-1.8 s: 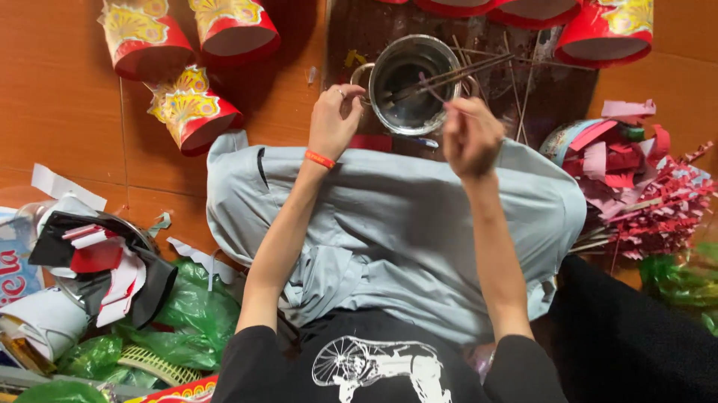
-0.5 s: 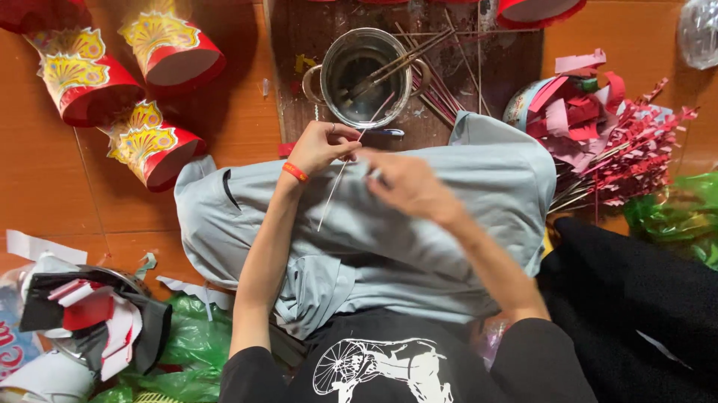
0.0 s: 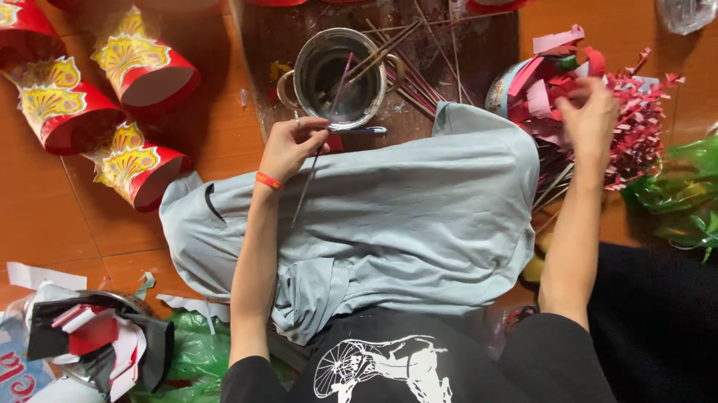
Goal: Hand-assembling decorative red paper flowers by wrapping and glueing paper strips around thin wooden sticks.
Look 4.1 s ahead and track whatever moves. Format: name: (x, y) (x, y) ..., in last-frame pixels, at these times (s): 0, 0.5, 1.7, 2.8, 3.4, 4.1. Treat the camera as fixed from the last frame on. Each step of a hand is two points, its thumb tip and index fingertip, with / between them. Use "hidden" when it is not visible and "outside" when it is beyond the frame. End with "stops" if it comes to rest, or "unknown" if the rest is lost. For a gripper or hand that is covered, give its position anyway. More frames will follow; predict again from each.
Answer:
thin wooden stick: (322, 139) (322, 134) (323, 91) (295, 107) (303, 96) (343, 115)
red fringed paper strip: hidden (555, 98) (340, 142) (337, 145) (371, 120) (341, 137)
left hand: (326, 133)/(330, 126) (324, 131)/(328, 123) (326, 129)/(330, 123) (313, 141)/(315, 138) (318, 136)/(320, 135) (335, 149)/(332, 128)
right hand: (561, 101)/(577, 80) (543, 107)/(560, 81) (344, 138)/(344, 93) (377, 118)/(376, 115) (366, 123)/(372, 90) (322, 135)/(320, 107)

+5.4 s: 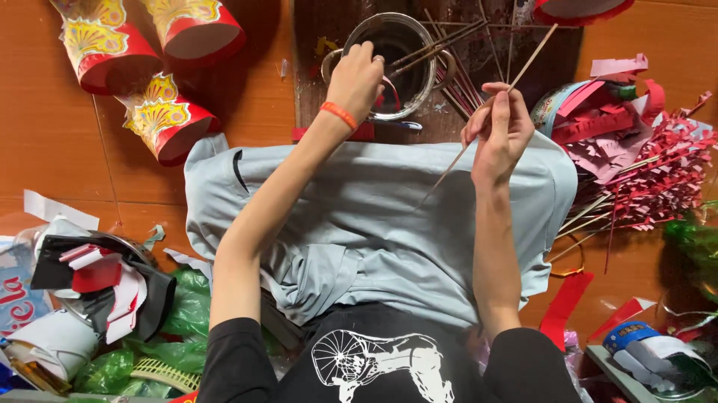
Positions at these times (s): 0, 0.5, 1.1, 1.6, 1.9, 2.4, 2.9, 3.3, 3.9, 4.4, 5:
thin wooden stick: (490, 110) (494, 100) (435, 111) (442, 103) (430, 100) (430, 103) (416, 119) (420, 125) (420, 133) (413, 132) (401, 151)
red fringed paper strip: (380, 96) (394, 74) (417, 88) (410, 78) (399, 86) (377, 79) (372, 81) (371, 92) (353, 107) (371, 94) (367, 99)
left hand: (381, 83)/(379, 68) (393, 66)/(388, 65) (397, 106)/(391, 99) (401, 97)/(384, 50) (395, 97)/(397, 74) (358, 68)/(371, 58) (352, 78)/(358, 63) (364, 89)/(360, 74) (374, 93)/(353, 95) (360, 89)/(359, 78) (362, 98)/(362, 98)
right hand: (505, 94)/(486, 91) (497, 91)/(477, 87) (435, 95)/(426, 78) (442, 88)/(424, 75) (428, 94)/(406, 89) (427, 113)/(405, 102) (406, 116)/(396, 92) (399, 118)/(390, 92) (394, 123)/(383, 102) (398, 125)/(388, 102) (387, 147)/(385, 97)

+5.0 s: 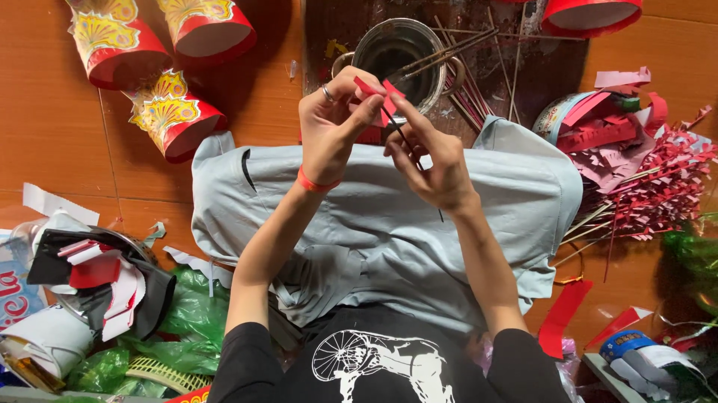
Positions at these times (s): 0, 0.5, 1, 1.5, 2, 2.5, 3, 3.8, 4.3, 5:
thin wooden stick: (411, 151) (416, 151) (420, 149) (420, 144) (423, 147) (423, 149) (410, 146) (415, 138) (417, 141) (422, 142)
red fringed paper strip: (379, 98) (381, 103) (386, 104) (380, 101) (373, 101) (360, 93) (366, 95) (373, 102) (369, 103) (383, 99)
left hand: (375, 98)/(375, 98) (379, 102)/(382, 101) (375, 98)/(387, 94) (373, 94)/(382, 89) (366, 92)/(371, 88) (349, 88)/(354, 76) (350, 89)/(353, 87) (363, 99)/(365, 96) (364, 99)/(368, 98) (369, 99)/(375, 90)
right hand: (396, 147)/(398, 98) (407, 129)/(397, 90) (414, 130)/(398, 91) (412, 124)/(408, 88) (403, 124)/(391, 101) (383, 114)/(378, 90) (377, 129)/(367, 88) (389, 122)/(380, 94) (393, 113)/(383, 93) (393, 118)/(387, 98)

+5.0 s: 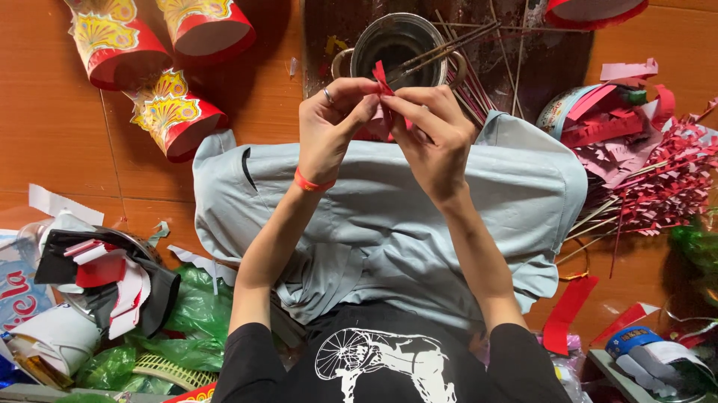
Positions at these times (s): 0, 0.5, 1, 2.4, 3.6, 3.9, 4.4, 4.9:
thin wooden stick: (424, 140) (431, 152) (406, 130) (410, 126) (467, 111) (473, 107) (463, 120) (452, 128)
red fringed paper strip: (384, 96) (374, 119) (354, 97) (364, 87) (438, 59) (431, 64) (435, 77) (425, 88)
left hand: (370, 97)/(376, 88) (377, 103)/(386, 95) (354, 87)/(360, 70) (374, 101)/(370, 91) (445, 82)/(445, 56) (439, 86)/(441, 55) (440, 108)/(446, 71) (428, 93)/(428, 93)
right hand: (394, 116)/(387, 95) (393, 122)/(385, 109) (399, 123)/(388, 123) (402, 118)/(400, 106) (472, 122)/(460, 107) (476, 124)/(463, 110) (462, 127)/(449, 113) (457, 150)/(453, 86)

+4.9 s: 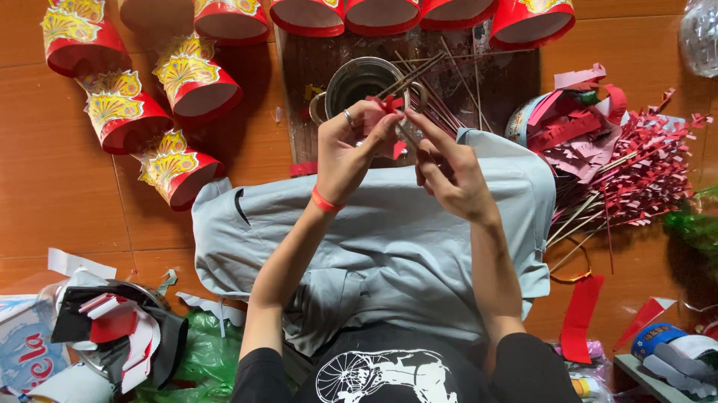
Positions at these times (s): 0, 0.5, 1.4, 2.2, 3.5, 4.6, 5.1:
thin wooden stick: (418, 146) (423, 148) (414, 149) (417, 143) (415, 151) (403, 149) (407, 144)
red fringed paper strip: (387, 115) (383, 126) (380, 122) (380, 117) (396, 132) (367, 117) (368, 112)
left hand: (390, 119)/(391, 118) (400, 125)/(391, 122) (378, 123)/(386, 123) (378, 124)/(382, 112) (394, 140)/(395, 133) (364, 129)/(365, 116) (376, 138)/(374, 124)
right hand: (428, 164)/(412, 110) (422, 157)/(413, 112) (416, 154)/(405, 129) (414, 145)/(408, 126) (406, 145)/(414, 137) (401, 149)/(396, 145) (404, 142)/(397, 136)

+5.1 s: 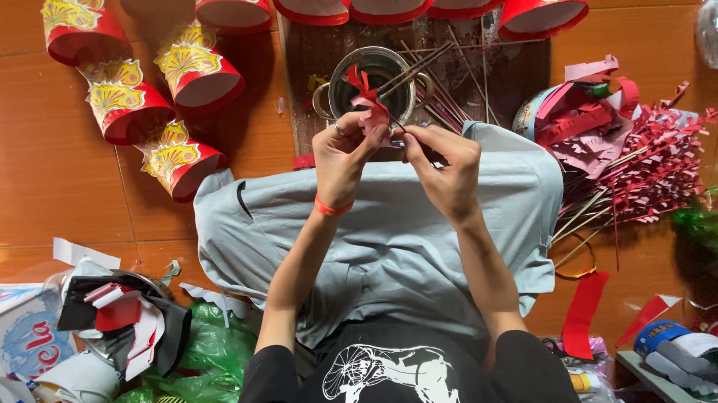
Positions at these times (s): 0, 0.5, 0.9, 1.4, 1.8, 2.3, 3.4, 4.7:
thin wooden stick: (411, 137) (412, 137) (417, 138) (406, 140) (399, 145) (393, 146) (398, 140) (403, 133)
red fringed paper strip: (370, 103) (372, 104) (372, 97) (361, 107) (354, 110) (352, 110) (352, 108) (356, 102)
left hand: (379, 130)/(377, 115) (382, 131)/(384, 120) (379, 130)/(376, 109) (366, 119)/(379, 106) (363, 120)/(369, 117) (362, 123)/(361, 134) (364, 122)/(367, 116) (363, 124)/(367, 104)
right hand: (408, 135)/(401, 128) (408, 136)/(407, 128) (407, 134)/(406, 117) (403, 144)/(395, 122) (393, 150)/(386, 130) (392, 138)/(384, 140) (385, 132)/(390, 128) (398, 129)/(391, 128)

